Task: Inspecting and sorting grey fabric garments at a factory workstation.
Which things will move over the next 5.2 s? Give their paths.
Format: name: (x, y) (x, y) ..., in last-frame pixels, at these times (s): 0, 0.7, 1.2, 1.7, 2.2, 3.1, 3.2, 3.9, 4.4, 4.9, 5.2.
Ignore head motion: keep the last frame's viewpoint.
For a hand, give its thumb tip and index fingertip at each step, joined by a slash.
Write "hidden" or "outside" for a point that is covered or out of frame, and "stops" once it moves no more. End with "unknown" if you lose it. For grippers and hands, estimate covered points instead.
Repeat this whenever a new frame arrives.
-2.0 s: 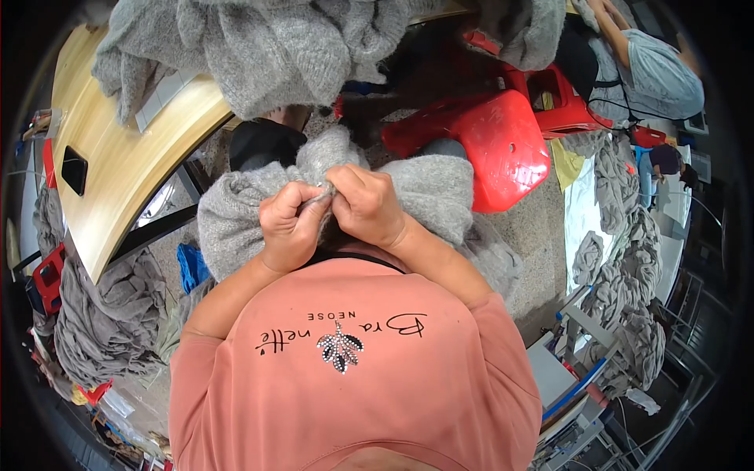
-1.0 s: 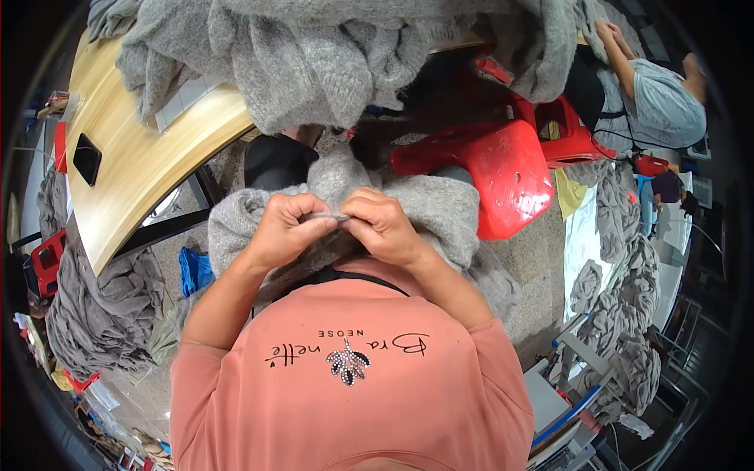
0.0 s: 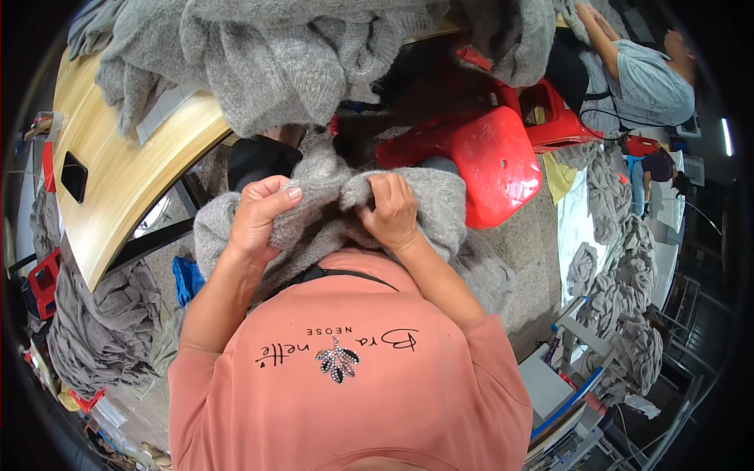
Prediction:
grey knit cardigan: (330, 206) (335, 205) (329, 204) (326, 201) (322, 201) (317, 202) (318, 202) (456, 238) (591, 343) hidden hidden
left hand: (300, 192)/(298, 197) (300, 198)/(300, 198) (325, 204)/(326, 212) (322, 210)/(325, 211) (320, 220)/(321, 215) (316, 217)/(317, 213) (315, 219)/(314, 215) (503, 159)/(510, 156) (630, 363)/(642, 353) (452, 202)/(459, 196) outside
right hand: (366, 199)/(372, 185) (433, 183)/(420, 166) (348, 225)/(340, 218) (344, 225)/(336, 218) (350, 220)/(331, 213) (342, 210)/(333, 199) (347, 213)/(337, 200) (334, 300)/(327, 255) (540, 336)/(551, 324) (434, 263)/(435, 259) (407, 234)/(419, 227)

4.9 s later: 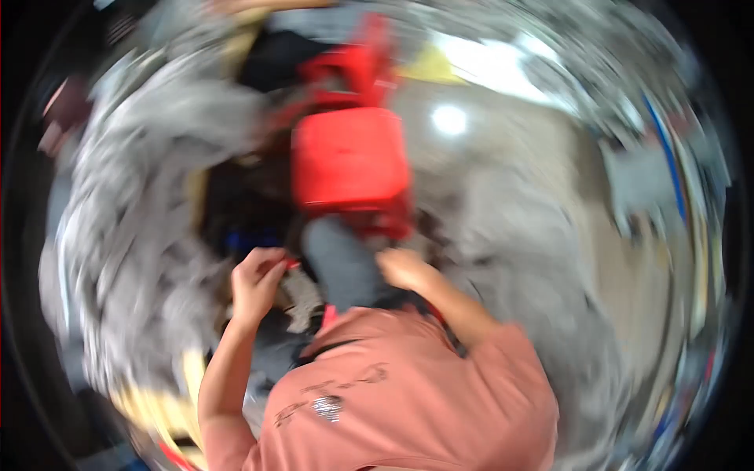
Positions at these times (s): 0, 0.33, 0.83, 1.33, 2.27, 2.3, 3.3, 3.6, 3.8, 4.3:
grey knit cardigan: hidden (98, 236) (98, 245) (124, 293) (162, 291) (165, 293) (271, 328) (281, 337) (291, 334) (265, 309)
left hand: (282, 266)/(280, 258) (146, 276)/(123, 267) (191, 302)/(190, 300) (294, 359)/(285, 357) (110, 297)/(108, 288) (110, 314)/(107, 304) (299, 391)/(289, 394) (329, 425)/(326, 423) (342, 440)/(338, 439) (251, 346)/(254, 346)
right hand: (388, 272)/(388, 267) (349, 282)/(348, 270) (338, 276)/(336, 259) (248, 305)/(226, 265) (361, 226)/(349, 227) (370, 215)/(358, 216) (330, 268)/(324, 253) (343, 292)/(338, 281) (345, 291)/(336, 284) (334, 245)/(327, 237)

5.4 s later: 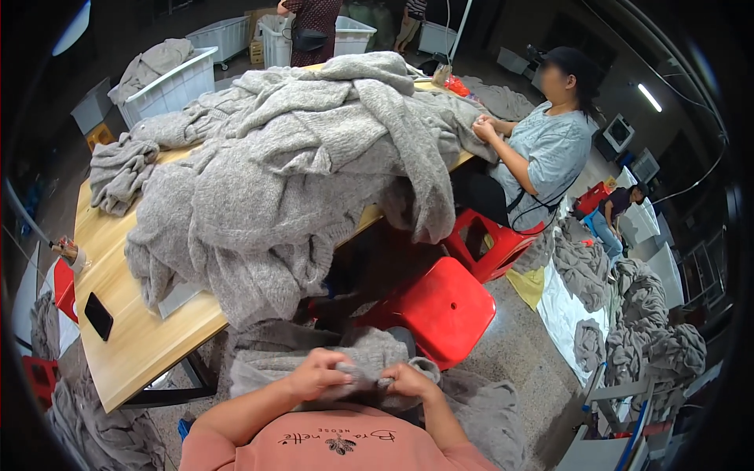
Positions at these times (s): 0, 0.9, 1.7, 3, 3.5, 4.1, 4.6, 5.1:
grey knit cardigan: (330, 359) (300, 374) (281, 367) (286, 366) (283, 368) (318, 375) (354, 362) (336, 358)
left hand: (350, 379)/(350, 375) (346, 389)/(339, 391) (334, 366)/(338, 368) (315, 378)/(321, 374) (308, 366)/(318, 357) (182, 416)/(185, 408) (332, 387)/(333, 385) (307, 381)/(308, 382)
right hand: (386, 388)/(378, 380) (342, 385)/(343, 381) (344, 377)/(341, 375) (331, 378)/(327, 375) (333, 367)/(331, 359) (404, 326)/(397, 312) (388, 404)/(394, 398) (339, 372)/(334, 366)

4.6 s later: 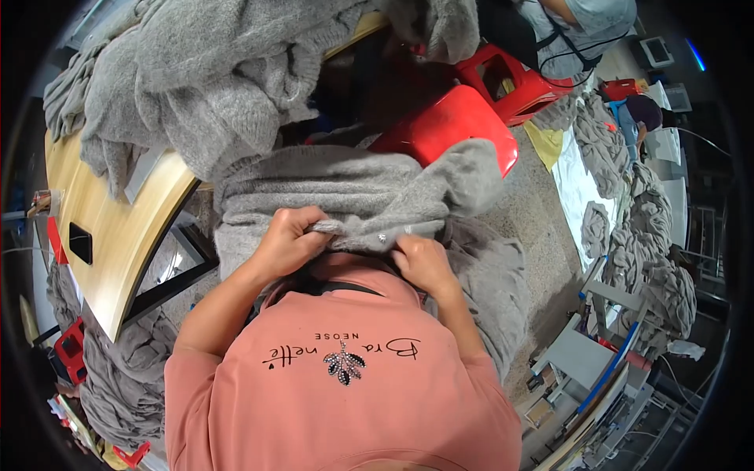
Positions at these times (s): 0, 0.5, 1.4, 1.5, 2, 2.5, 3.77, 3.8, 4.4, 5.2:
grey knit cardigan: (353, 200) (328, 196) (338, 193) (341, 192) (342, 191) (333, 194) (329, 197) (328, 197) (330, 193) (326, 192)
left hand: (324, 237)/(326, 233) (294, 232)/(295, 233) (300, 202)/(304, 206) (296, 197)/(298, 202) (320, 202)/(319, 204) (319, 217)/(321, 219) (307, 229)/(310, 221) (307, 229)/(310, 221) (310, 229)/(312, 229) (308, 232)/(302, 234)
right hand: (396, 254)/(403, 247) (333, 215)/(326, 207) (359, 217)/(363, 202) (365, 229)/(363, 218) (358, 240)/(347, 233) (337, 230)/(332, 222) (343, 230)/(330, 222) (342, 230)/(330, 222) (333, 231)/(324, 225) (318, 229)/(319, 224)

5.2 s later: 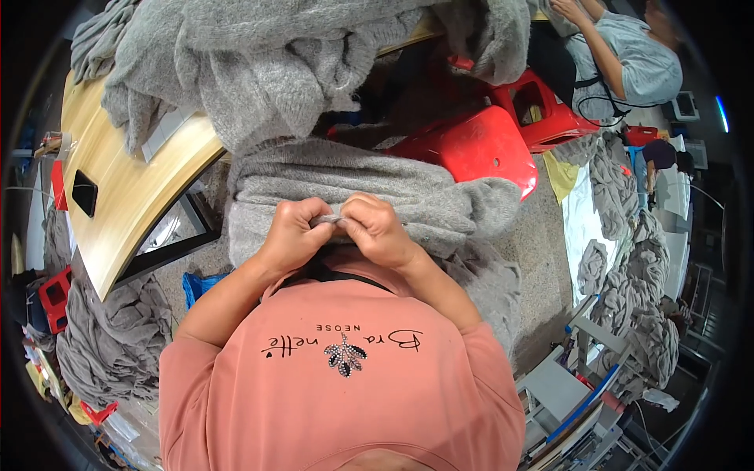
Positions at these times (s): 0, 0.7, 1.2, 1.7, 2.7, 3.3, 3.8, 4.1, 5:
grey knit cardigan: (359, 188) (363, 191) (398, 189) (440, 204) (427, 200) (427, 202) (424, 199) (423, 199) (430, 202)
left hand: (334, 225)/(328, 226) (318, 204)/(317, 211) (302, 201)/(302, 193) (326, 211)/(324, 213) (322, 227)/(322, 226) (320, 211)/(321, 211) (318, 196)/(316, 201) (318, 184)/(318, 188) (323, 194)/(318, 196)
right hand: (345, 224)/(347, 220) (378, 219)/(376, 212) (418, 225)/(414, 209) (341, 242)/(344, 237) (335, 231)/(333, 227) (334, 222)/(343, 221) (335, 213)/(340, 215) (338, 196)/(342, 199) (332, 202)/(332, 203)

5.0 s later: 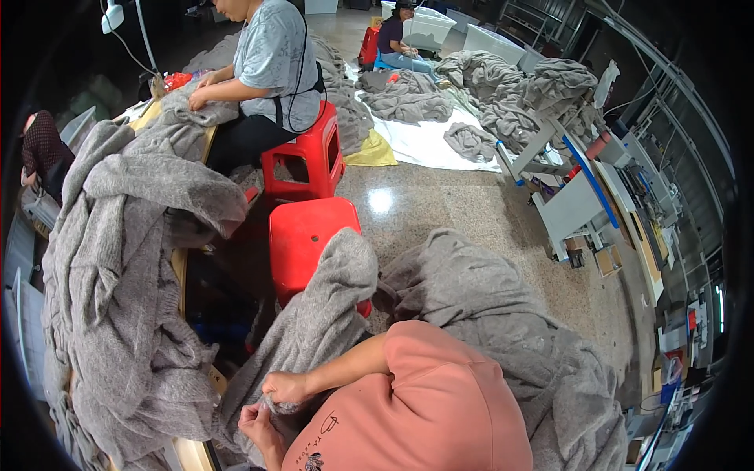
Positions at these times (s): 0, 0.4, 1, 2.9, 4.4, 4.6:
left hand: (264, 404)/(263, 408) (263, 404)/(263, 406) (267, 394)/(269, 396) (231, 409)/(240, 400) (278, 401)/(277, 405) (271, 401)/(270, 402)
right hand: (272, 402)/(274, 401) (273, 396)/(276, 394) (274, 389)/(274, 385) (309, 370)/(300, 366) (289, 402)/(286, 400) (283, 399)/(280, 397)

